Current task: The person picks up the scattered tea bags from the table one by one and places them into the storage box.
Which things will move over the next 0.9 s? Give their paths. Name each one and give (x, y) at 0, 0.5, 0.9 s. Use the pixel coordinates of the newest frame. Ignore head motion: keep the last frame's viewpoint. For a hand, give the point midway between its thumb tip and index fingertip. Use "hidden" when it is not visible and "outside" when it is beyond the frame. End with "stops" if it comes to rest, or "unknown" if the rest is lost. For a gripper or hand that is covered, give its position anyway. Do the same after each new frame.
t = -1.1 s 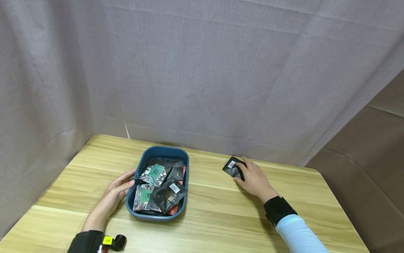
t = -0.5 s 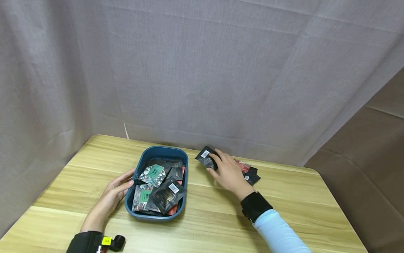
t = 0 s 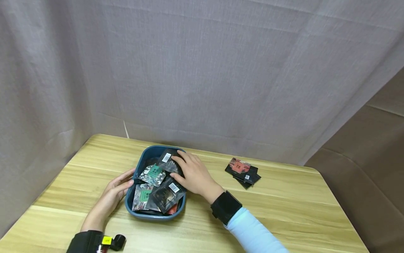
black tea bag with barcode label: (169, 161) (163, 169) (165, 170)
right hand: (179, 164) (174, 168) (191, 163)

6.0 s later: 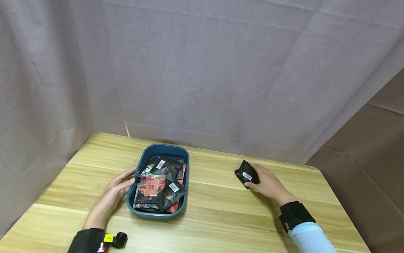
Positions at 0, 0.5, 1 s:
black tea bag with barcode label: (247, 172) (247, 171) (223, 163)
right hand: (254, 173) (254, 170) (230, 163)

